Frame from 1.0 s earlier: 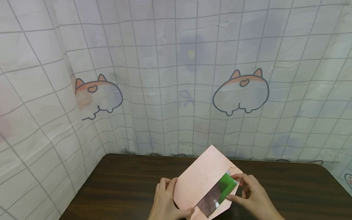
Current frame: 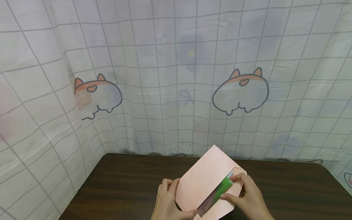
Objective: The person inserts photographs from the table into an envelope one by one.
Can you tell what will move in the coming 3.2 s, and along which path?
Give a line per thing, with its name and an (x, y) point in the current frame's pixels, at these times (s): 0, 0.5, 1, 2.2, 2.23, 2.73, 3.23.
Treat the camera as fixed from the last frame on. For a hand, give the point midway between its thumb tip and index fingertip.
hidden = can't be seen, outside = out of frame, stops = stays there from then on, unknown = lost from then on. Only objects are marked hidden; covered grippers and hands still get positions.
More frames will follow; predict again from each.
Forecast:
green and brown photograph: (216, 196) (215, 196) (213, 194) (212, 189) (212, 189) (212, 188) (211, 193)
right hand: (224, 185) (222, 188) (216, 191) (212, 183) (212, 183) (215, 182) (222, 178)

